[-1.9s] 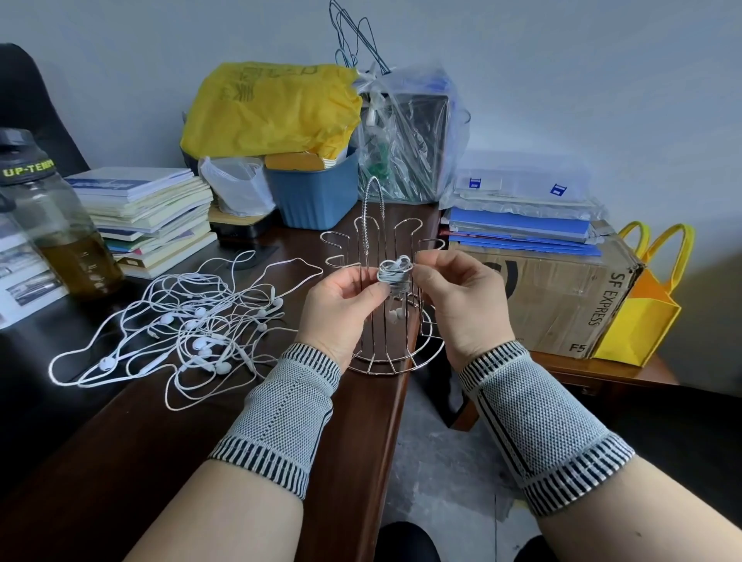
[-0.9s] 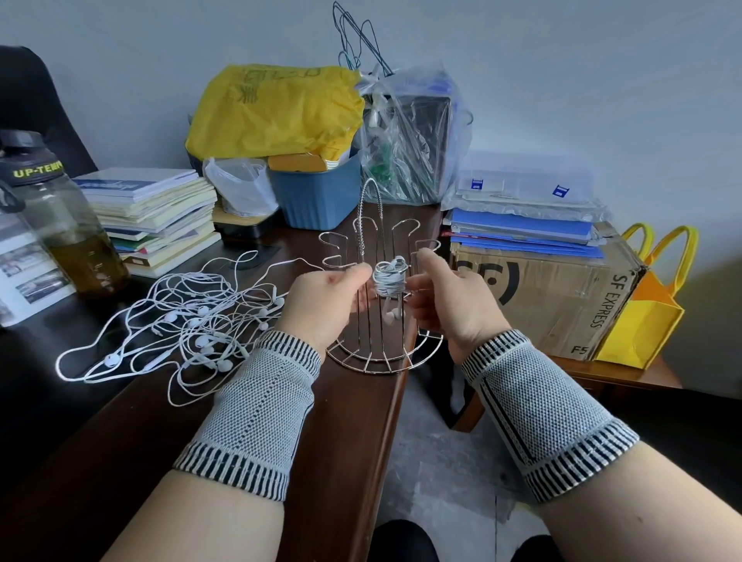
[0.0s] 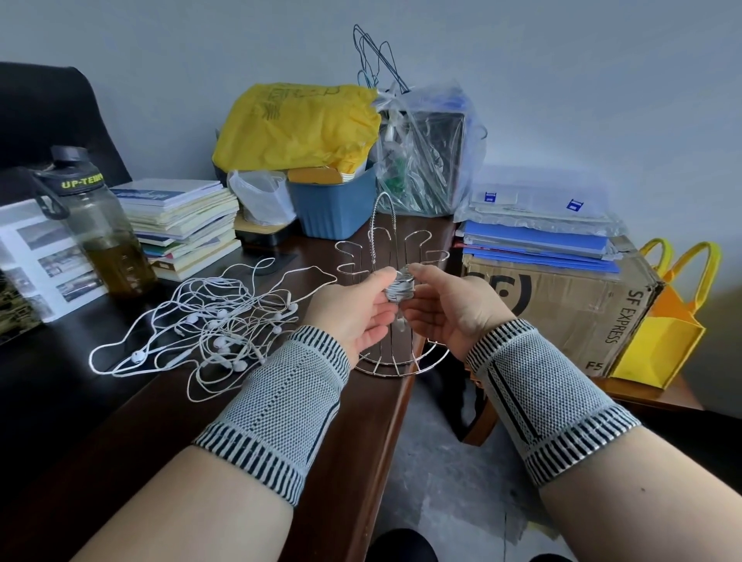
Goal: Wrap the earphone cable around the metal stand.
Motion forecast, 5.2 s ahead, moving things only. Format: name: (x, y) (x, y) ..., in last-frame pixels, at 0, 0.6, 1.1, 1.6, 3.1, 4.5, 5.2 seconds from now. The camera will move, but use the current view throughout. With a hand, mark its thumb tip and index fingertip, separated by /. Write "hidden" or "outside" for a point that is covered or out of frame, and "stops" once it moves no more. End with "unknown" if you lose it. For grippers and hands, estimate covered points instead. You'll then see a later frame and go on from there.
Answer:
metal wire stand: (394, 306) (394, 306) (393, 292) (381, 277) (347, 271) stops
coiled white earphones: (400, 287) (347, 245) stops
white earphones with long cable: hidden hidden hidden hidden hidden (342, 305) (346, 323)
tangled pile of white earphones: (216, 328) (216, 328) (216, 328) (216, 328) (214, 320) (196, 325) (196, 325)
left hand: (393, 268)/(395, 290) (357, 290)/(375, 308) (359, 325)/(369, 329) (367, 339)/(364, 315) (240, 318)/(245, 326) (295, 313)/(303, 316) (277, 306)/(280, 320)
right hand: (402, 266)/(404, 295) (438, 287)/(427, 304) (415, 359)/(426, 303) (381, 347)/(414, 310) (295, 333)/(294, 337) (391, 290)/(380, 303) (386, 321)/(388, 326)

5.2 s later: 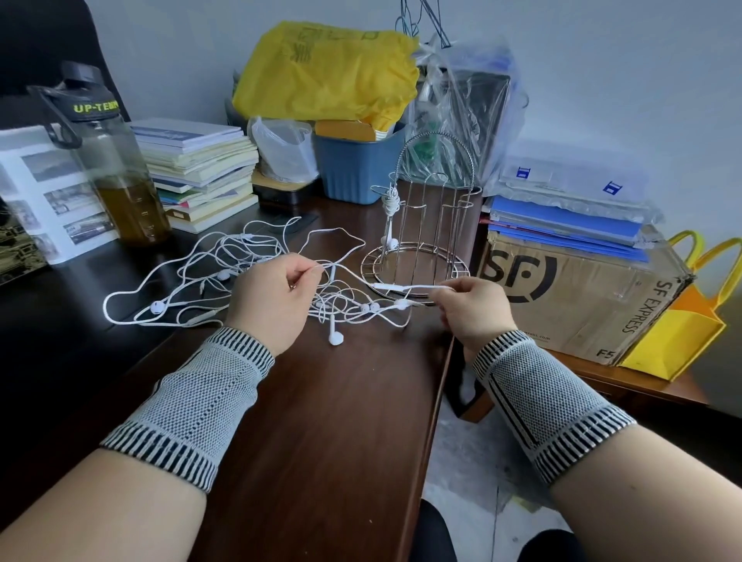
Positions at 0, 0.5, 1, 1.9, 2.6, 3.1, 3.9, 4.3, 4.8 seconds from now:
white earphones with long cable: (388, 287) (386, 290) (368, 295) (361, 311) (350, 287) (330, 280) (365, 194) (398, 215) (396, 241)
tangled pile of white earphones: (232, 276) (232, 276) (239, 278) (248, 280) (240, 276) (236, 284) (259, 288) (274, 294) (325, 276)
left hand: (316, 263)/(319, 278) (311, 273)/(332, 287) (328, 304)/(304, 323) (352, 340)/(359, 341) (283, 310)/(307, 320) (305, 279)/(303, 303) (343, 236)/(339, 226) (369, 245)/(362, 237) (337, 162)/(348, 169)
right hand: (428, 289)/(430, 294) (406, 303)/(423, 321) (390, 245)/(389, 286) (364, 291)/(362, 293) (379, 288)/(382, 290) (346, 278)/(350, 274) (391, 174)/(386, 179) (435, 172)/(428, 190) (454, 236)/(444, 247)

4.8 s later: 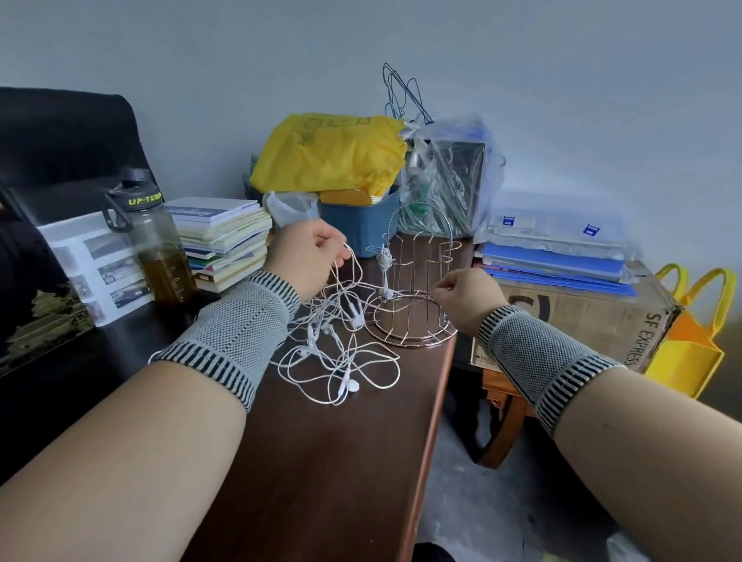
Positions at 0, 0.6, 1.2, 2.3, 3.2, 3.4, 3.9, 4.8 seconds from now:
white earphones with long cable: (388, 294) (396, 293) (394, 218) (368, 230) (389, 274) (390, 284) (375, 304) (361, 294)
tangled pile of white earphones: (325, 330) (315, 342) (300, 324) (303, 338) (303, 338) (303, 338) (303, 338) (313, 347)
left hand: (336, 235)/(345, 240) (280, 291)/(280, 298) (322, 203)/(323, 213) (341, 264)/(336, 278) (382, 292)/(378, 309) (386, 306)/(382, 328) (357, 309)/(350, 330) (287, 266)/(289, 272)
right hand: (438, 287)/(431, 296) (425, 271)/(421, 279) (416, 199)/(414, 205) (408, 240)/(406, 247) (420, 243)/(422, 253) (372, 281)/(382, 310) (391, 276)/(387, 294) (398, 278)/(392, 290)

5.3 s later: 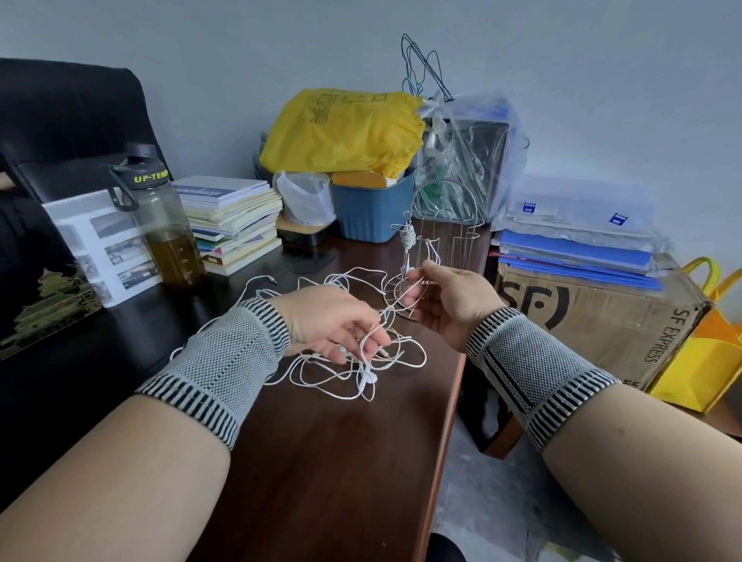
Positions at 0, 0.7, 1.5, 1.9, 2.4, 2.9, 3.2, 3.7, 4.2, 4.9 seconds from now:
white earphones with long cable: (394, 299) (398, 300) (380, 264) (375, 250) (378, 238) (387, 165) (394, 145) (386, 138) (380, 136) (396, 144)
left hand: (382, 328)/(389, 347) (379, 312)/(379, 320) (355, 235)/(359, 241) (317, 224)/(324, 231) (340, 213)/(342, 221) (360, 160)/(361, 167) (361, 143)/(361, 150) (323, 128)/(328, 140) (314, 139)/(319, 159) (352, 170)/(358, 181)
right hand: (422, 261)/(407, 275) (429, 257)/(413, 270) (386, 302)/(380, 282) (406, 294)/(405, 297) (411, 246)/(407, 242) (403, 177)/(413, 188) (429, 150)/(436, 160) (416, 167)/(418, 184) (407, 147)/(408, 162) (429, 156)/(436, 151)

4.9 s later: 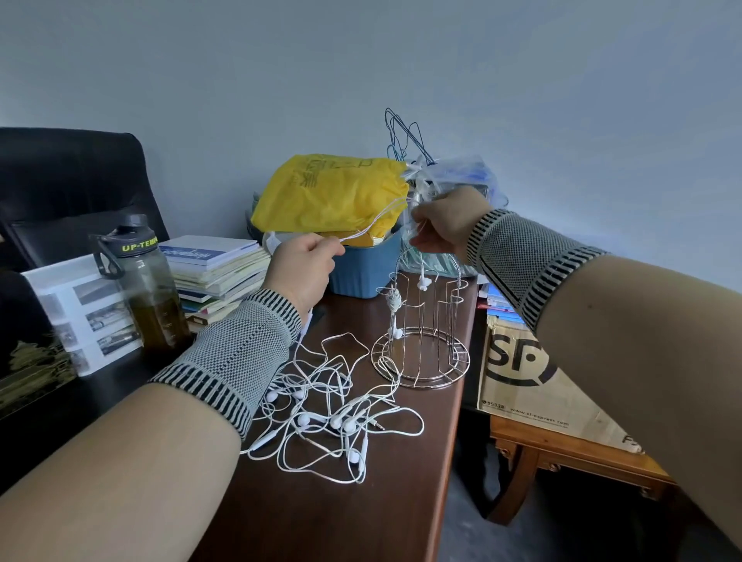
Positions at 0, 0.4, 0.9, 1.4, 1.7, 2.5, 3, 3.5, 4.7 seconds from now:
white earphones with long cable: (377, 219) (380, 269) (394, 339) (403, 404) (397, 411) (380, 408) (360, 406) (357, 363) (354, 340)
left hand: (335, 243)/(341, 254) (334, 272)/(334, 280) (370, 352)/(370, 368) (388, 407)/(384, 428) (370, 421)/(355, 451) (373, 405)/(365, 428) (317, 373)/(317, 384) (269, 340)/(267, 347) (296, 341)/(298, 346)
right hand: (409, 228)/(415, 225) (412, 292)/(412, 287) (423, 305)/(414, 303) (419, 404)/(411, 408) (414, 415)/(395, 396) (380, 411)/(371, 418) (389, 410)/(390, 383) (433, 375)/(430, 408) (394, 341)/(385, 357)

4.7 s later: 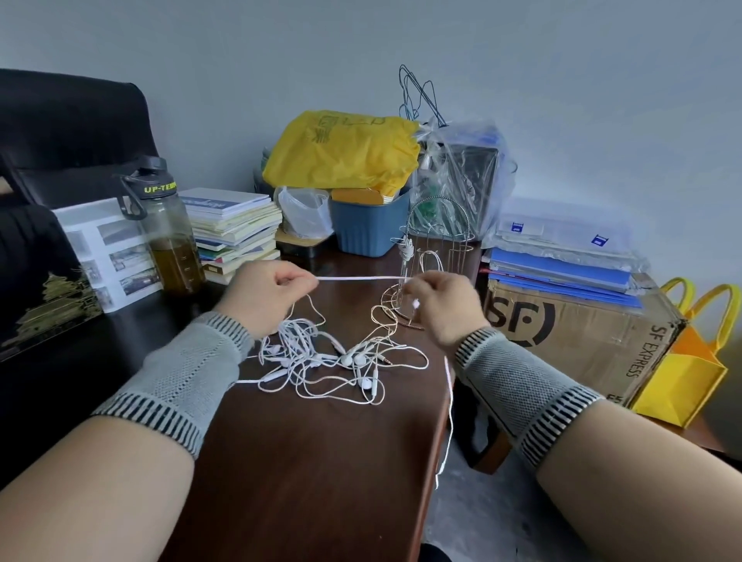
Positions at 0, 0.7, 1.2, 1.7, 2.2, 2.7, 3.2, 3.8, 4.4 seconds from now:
white earphones with long cable: (371, 278) (443, 267) (462, 313) (461, 311) (456, 304) (443, 288) (435, 293) (449, 266) (456, 271)
tangled pile of white earphones: (319, 357) (319, 357) (264, 346) (253, 344) stops
left hand: (317, 276)/(319, 281) (362, 295)/(365, 300) (325, 341)/(324, 352) (382, 307)/(375, 301) (432, 267)/(428, 261) (429, 271)/(431, 272) (433, 278)/(432, 278) (435, 267)/(432, 270) (440, 283)/(435, 285)
right hand: (408, 281)/(398, 295) (446, 262)/(434, 277) (458, 272)/(451, 280) (461, 288)/(448, 295) (468, 289)/(470, 315) (443, 296)/(435, 310) (448, 298)/(438, 311) (475, 266)/(471, 284) (490, 263)/(493, 285)

